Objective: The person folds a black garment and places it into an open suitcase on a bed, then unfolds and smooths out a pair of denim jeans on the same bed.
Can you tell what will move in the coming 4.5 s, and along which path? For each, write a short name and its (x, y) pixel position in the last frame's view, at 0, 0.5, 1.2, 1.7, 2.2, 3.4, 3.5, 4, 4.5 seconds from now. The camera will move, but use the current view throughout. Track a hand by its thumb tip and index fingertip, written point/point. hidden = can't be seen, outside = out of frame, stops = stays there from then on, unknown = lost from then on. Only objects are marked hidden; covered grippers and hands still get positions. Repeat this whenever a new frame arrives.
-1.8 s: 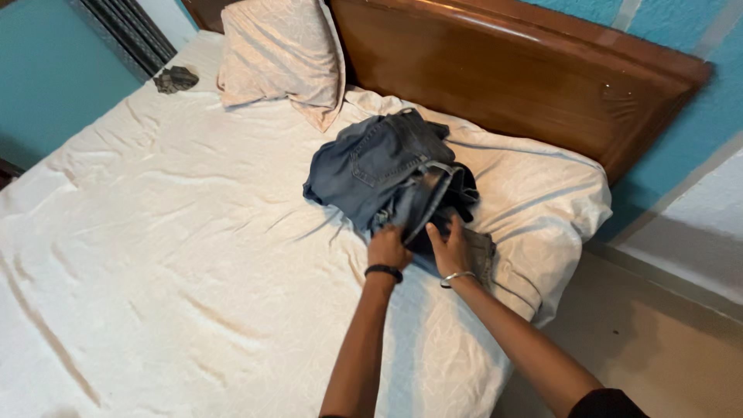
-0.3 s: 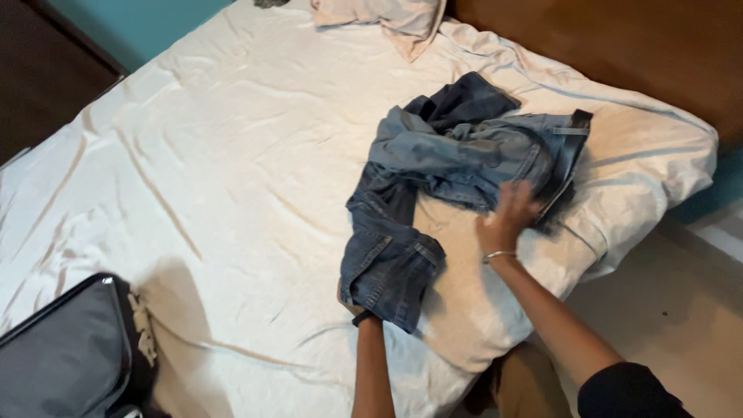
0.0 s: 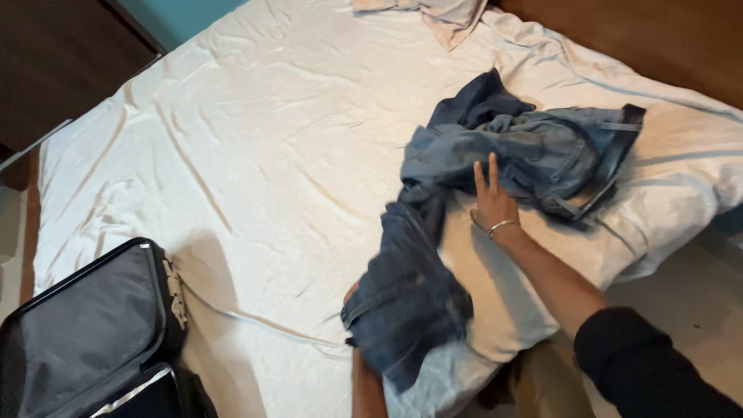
dark blue faded jeans: (409, 255) (379, 273) (389, 269) (362, 289) (359, 289) (353, 316) (362, 312) (369, 315) (378, 299)
bundle of grey-blue jeans: (528, 157) (548, 139) (512, 168) stops
left hand: (363, 301)/(367, 292) (321, 363)/(326, 352) (292, 403)/(283, 393) (310, 414)/(285, 397) outside/(288, 408) (193, 414)/(182, 404) (223, 417)/(214, 407) outside outside
right hand: (473, 212)/(482, 161) (540, 122)/(582, 110) (384, 339)/(395, 341) (354, 373)/(356, 373) (381, 386)/(383, 389) (332, 413)/(335, 408) outside (366, 398)/(375, 411) (355, 355)/(365, 344)

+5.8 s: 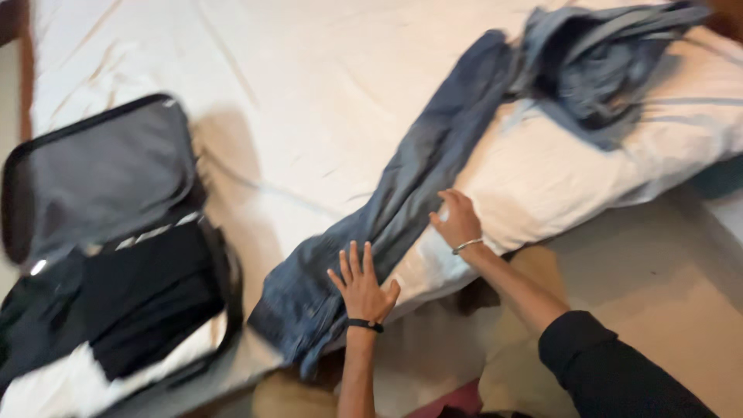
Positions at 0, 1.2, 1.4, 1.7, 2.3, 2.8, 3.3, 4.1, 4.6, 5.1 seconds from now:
dark blue faded jeans: (395, 209) (395, 209) (395, 209) (395, 209) (395, 209) (395, 208) (396, 214) (390, 185) (395, 203) (397, 200)
bundle of grey-blue jeans: (604, 70) outside outside (546, 54) stops
left hand: (394, 281)/(365, 244) (552, 83)/(549, 105) (619, 64)/(621, 76) (569, 130)/(562, 109) (378, 225)/(366, 207) (341, 283)/(316, 260) (294, 272)/(290, 255) (258, 190)/(265, 170) (295, 255)/(295, 246) (281, 226)/(279, 218)
right hand: (433, 215)/(443, 194) (594, 62)/(598, 34) (656, 59)/(666, 34) (615, 101)/(626, 76) (457, 155)/(454, 134) (469, 136)/(452, 113) (470, 144)/(452, 118) (542, 126)/(537, 121) (533, 156)/(526, 151) (413, 181)/(428, 178)

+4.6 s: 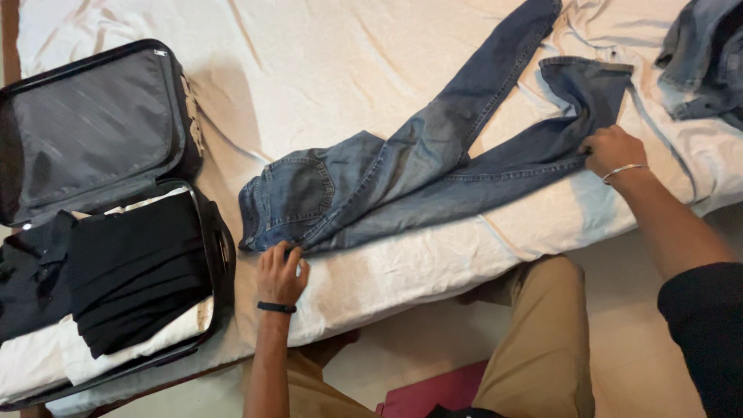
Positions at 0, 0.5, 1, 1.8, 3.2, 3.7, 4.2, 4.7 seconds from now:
dark blue faded jeans: (412, 180) (413, 178) (410, 179) (386, 172) (413, 182) (416, 186) (371, 208) (364, 185)
left hand: (297, 257)/(298, 247) (283, 225)/(281, 217) (275, 209)/(276, 200) (219, 152)/(212, 144) (291, 267)/(263, 261) (285, 257)/(284, 264) (235, 336)/(229, 330) (266, 346)/(259, 328)
right hand: (589, 160)/(582, 152) (441, 181)/(459, 178) (431, 122)/(427, 112) (494, 60)/(484, 54) (283, 266)/(259, 228) (273, 169)/(274, 161) (270, 91)/(264, 81) (271, 187)/(267, 168)

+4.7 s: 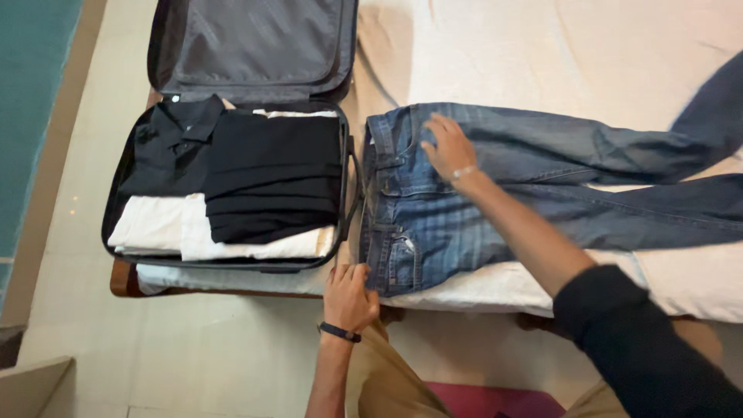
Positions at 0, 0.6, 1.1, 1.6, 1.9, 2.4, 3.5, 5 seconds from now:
dark blue faded jeans: (546, 180) (568, 194) (568, 194) (554, 203) (620, 201) (612, 221) (580, 224) (550, 227)
left hand: (368, 289)/(369, 271) (493, 257)/(487, 228) (568, 264)/(565, 226) (624, 242)/(616, 218) (632, 229)/(624, 217) (663, 216)/(661, 189) (659, 296)/(658, 288) (545, 121)/(538, 123)
right hand: (423, 145)/(427, 125) (544, 229)/(556, 202) (686, 234)/(706, 220) outside outside outside outside outside

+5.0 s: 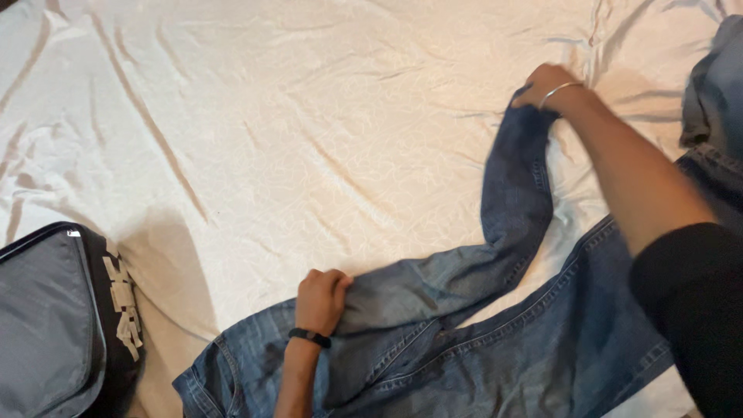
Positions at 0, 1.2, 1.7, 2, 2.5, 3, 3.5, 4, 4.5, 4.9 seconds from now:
dark blue faded jeans: (447, 331) (451, 331) (462, 325) (461, 316) (470, 303) (441, 325) stops
left hand: (348, 278)/(345, 280) (412, 329)/(407, 321) (417, 331)/(415, 320) (363, 287)/(364, 277) (345, 255)/(342, 245) (407, 285)/(384, 251) (348, 346)/(326, 313) (291, 398)/(270, 372) outside/(242, 408) outside/(248, 417)
right hand: (514, 102)/(530, 88) (642, 109)/(664, 107) (659, 116)/(670, 97) (622, 100)/(621, 84) (624, 113)/(621, 105) (495, 179)/(522, 144) (520, 212)/(555, 185) (371, 301)/(409, 256) (333, 357)/(357, 314) outside/(350, 379)

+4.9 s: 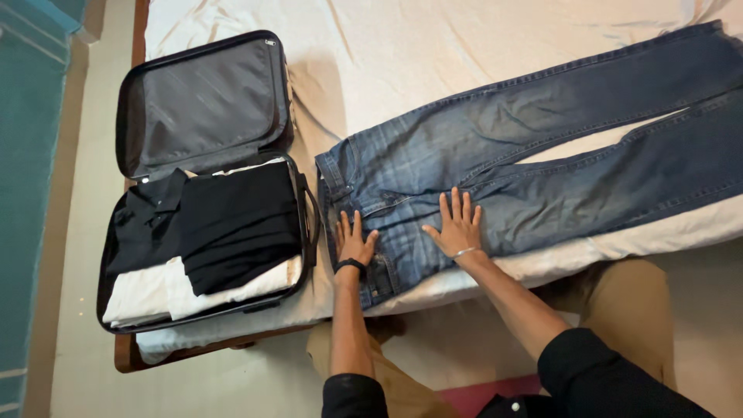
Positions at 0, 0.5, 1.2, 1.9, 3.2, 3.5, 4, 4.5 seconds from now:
dark blue faded jeans: (517, 168) (517, 168) (517, 168) (517, 168) (517, 168) (518, 184) (523, 183) (497, 145)
left hand: (376, 232)/(355, 211) (391, 260)/(360, 242) (376, 265)/(360, 251) (382, 284)/(358, 263) (453, 294)/(458, 275) (530, 260)/(538, 247) (501, 222)/(507, 215) (472, 114)/(464, 115)
right hand: (425, 227)/(445, 194) (431, 253)/(442, 221) (444, 272)/(451, 243) (516, 261)/(521, 230) (706, 196)/(723, 185) outside outside outside

